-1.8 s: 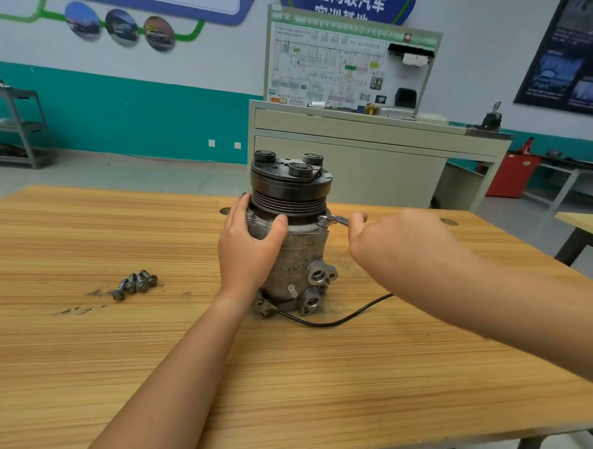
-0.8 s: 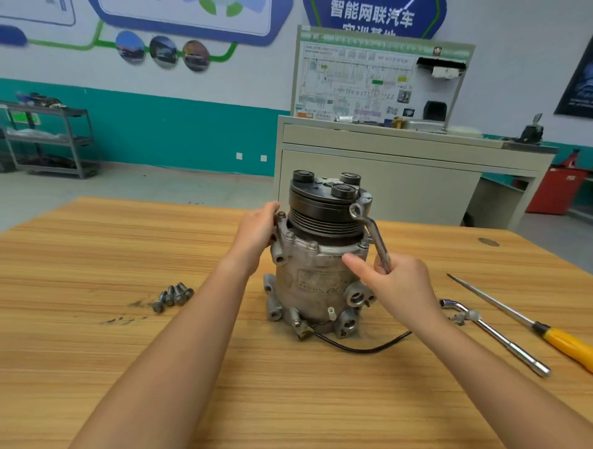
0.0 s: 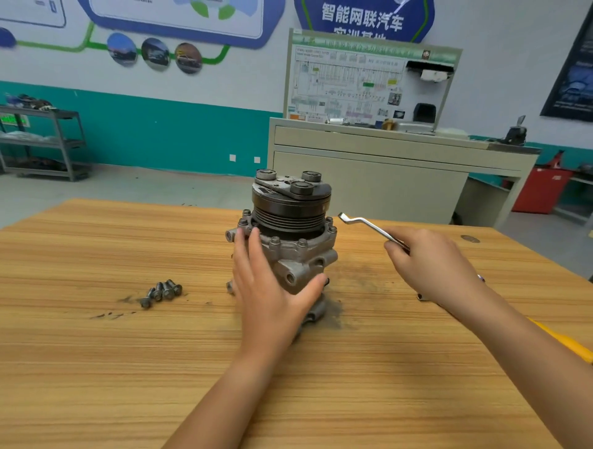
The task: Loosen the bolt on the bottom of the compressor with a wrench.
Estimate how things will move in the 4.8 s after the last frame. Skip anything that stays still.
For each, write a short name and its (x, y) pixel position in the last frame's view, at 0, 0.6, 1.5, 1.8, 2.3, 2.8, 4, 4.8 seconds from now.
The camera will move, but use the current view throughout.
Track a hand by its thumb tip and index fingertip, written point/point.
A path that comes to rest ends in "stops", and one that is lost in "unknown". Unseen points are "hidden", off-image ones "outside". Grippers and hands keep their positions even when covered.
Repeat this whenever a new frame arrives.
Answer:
silver offset ring wrench: (397, 243) (392, 248) (372, 243) (356, 239) (365, 235) (371, 236) (356, 242) (376, 212)
left hand: (325, 273)/(258, 222) (269, 266)/(254, 215) (264, 253)/(250, 228) (269, 255)/(239, 232) (270, 265)/(245, 227) (262, 260)/(259, 229) (261, 265)/(246, 226) (263, 264)/(241, 227)
right hand: (388, 236)/(375, 232) (381, 239)/(363, 228) (381, 241)/(360, 235) (382, 249)/(363, 234) (368, 243)/(370, 232) (376, 237)/(390, 246) (395, 255)/(364, 221) (378, 223)/(364, 197)

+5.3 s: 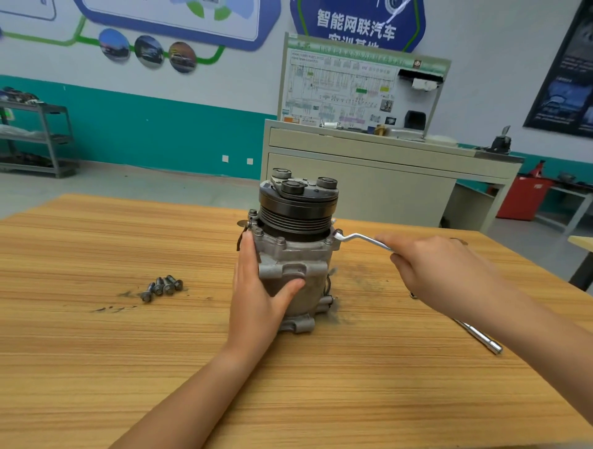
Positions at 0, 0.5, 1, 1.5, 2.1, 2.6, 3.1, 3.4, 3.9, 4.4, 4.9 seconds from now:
metal AC compressor with black pulley: (293, 250) (296, 248) (298, 253) (299, 252) (300, 248) (299, 250) (297, 250) (298, 250) (295, 250) (303, 254) (303, 256)
silver offset ring wrench: (386, 246) (360, 236) (365, 236) (383, 242) (383, 202) (381, 245) (379, 235) (346, 223) (385, 238) (386, 256) (351, 246)
left hand: (303, 279)/(249, 229) (316, 279)/(268, 235) (316, 266)/(254, 210) (312, 269)/(261, 211) (312, 274)/(261, 214) (306, 272)/(266, 224) (305, 273)/(268, 225) (305, 273)/(266, 224) (306, 263)/(257, 232) (326, 283)/(286, 242) (328, 281)/(267, 201)
right hand: (390, 244)/(366, 225) (397, 257)/(376, 242) (402, 248)/(368, 213) (375, 249)/(385, 248) (376, 213)/(371, 211) (394, 248)/(373, 233) (384, 236)/(365, 218) (355, 216)/(350, 214) (378, 244)/(361, 232) (384, 254)/(367, 231) (379, 272)/(374, 261)

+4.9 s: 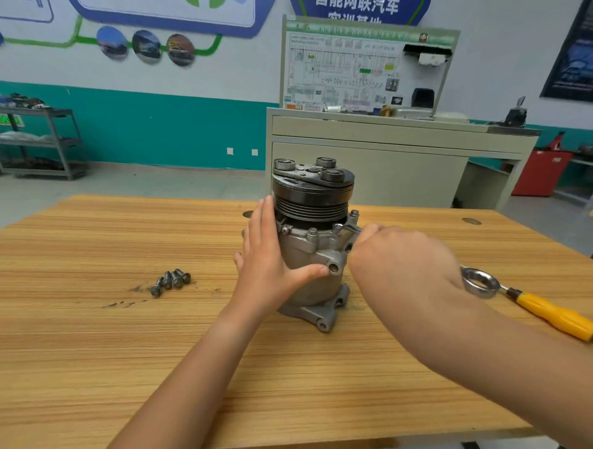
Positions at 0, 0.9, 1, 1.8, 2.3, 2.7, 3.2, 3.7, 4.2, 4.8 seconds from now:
silver offset ring wrench: hidden hidden hidden hidden hidden hidden hidden (364, 222) (404, 180) hidden
left hand: (334, 268)/(268, 189) (275, 246)/(249, 225) (272, 246)/(250, 233) (266, 244)/(261, 228) (264, 245)/(262, 227) (265, 245)/(263, 229) (264, 245)/(262, 228) (266, 246)/(264, 227) (281, 242)/(265, 233) (330, 266)/(289, 247)
right hand: (387, 256)/(381, 245) (390, 228)/(378, 218) (392, 239)/(376, 227) (413, 256)/(384, 215) (411, 251)/(381, 208) (408, 260)/(380, 208) (422, 249)/(376, 205) (414, 220)/(387, 208) (417, 196)/(410, 163) (383, 243)/(356, 213)

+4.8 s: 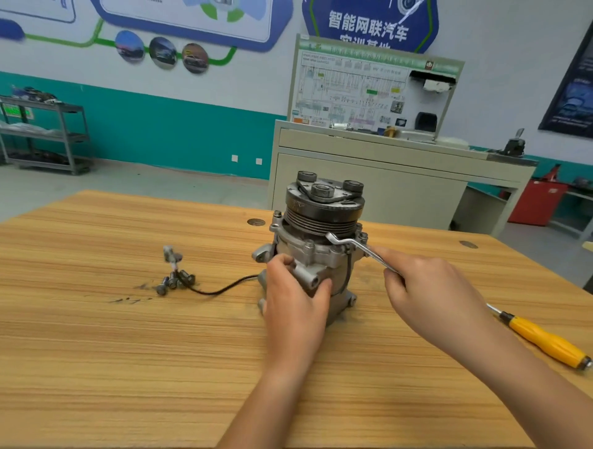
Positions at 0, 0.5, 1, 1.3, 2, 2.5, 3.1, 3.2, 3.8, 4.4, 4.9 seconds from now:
silver offset ring wrench: (387, 265) (381, 250) (352, 251) (402, 240) (546, 292) (540, 327) stops
chrome L-shaped socket wrench: (466, 321) (466, 321) (466, 321) (466, 321) (466, 321) (449, 308) (398, 190) (394, 180) (372, 182) stops
left hand: (333, 277)/(295, 257) (333, 279)/(268, 209) (332, 278)/(277, 212) (332, 278)/(277, 211) (329, 281)/(277, 214) (327, 272)/(262, 217) (326, 255)/(264, 221) (333, 257)/(272, 224) (309, 171)/(274, 127) (409, 128)/(399, 139) (385, 123)/(393, 131)
right hand: (385, 258)/(361, 228) (394, 250)/(371, 219) (396, 268)/(374, 224) (395, 234)/(377, 227) (492, 305)/(476, 302) (452, 308)/(452, 309) (379, 180)/(391, 168) (377, 170)/(387, 161) (359, 171)/(359, 161) (354, 172)/(348, 166) (343, 165)/(339, 177)

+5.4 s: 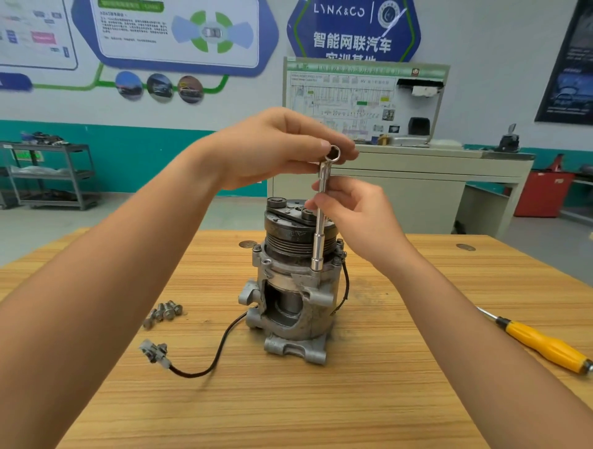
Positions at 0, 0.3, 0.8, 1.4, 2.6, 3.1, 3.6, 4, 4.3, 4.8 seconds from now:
left hand: (332, 148)/(356, 152) (354, 145)/(364, 143) (330, 145)/(333, 152) (360, 149)/(361, 144) (343, 170)/(341, 169) (344, 171)/(337, 174) (345, 180)/(338, 179) (340, 181)/(330, 172) (326, 192)/(337, 180) (327, 176)/(342, 169)
right hand: (311, 191)/(307, 188) (307, 184)/(321, 188) (323, 186)/(321, 180) (311, 198)/(315, 202) (312, 201)/(322, 211) (311, 202)/(322, 208) (306, 206)/(325, 215) (308, 208)/(319, 218) (314, 209)/(313, 225) (311, 209)/(311, 222)

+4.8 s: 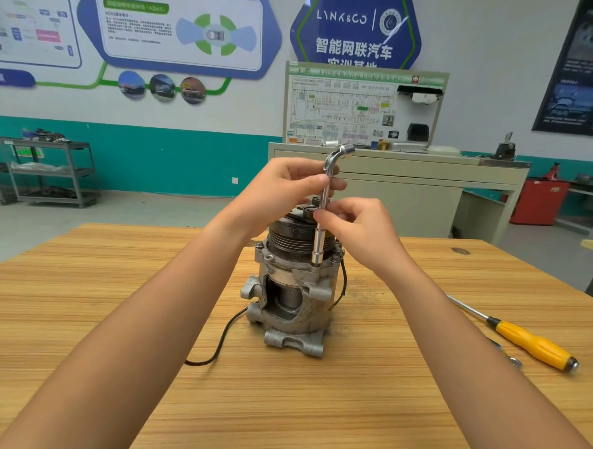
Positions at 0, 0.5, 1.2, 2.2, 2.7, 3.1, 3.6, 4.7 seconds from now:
left hand: (328, 177)/(343, 170) (333, 189)/(343, 186) (331, 191)/(325, 190) (334, 190)/(344, 191) (334, 184)/(345, 191) (335, 179)/(337, 187) (336, 175)/(340, 187) (331, 180)/(336, 180)
right hand: (313, 207)/(313, 220) (312, 209)/(318, 225) (309, 201)/(315, 215) (312, 204)/(312, 214) (315, 201)/(307, 213) (311, 205)/(315, 217) (317, 200)/(314, 205) (316, 198)/(314, 213)

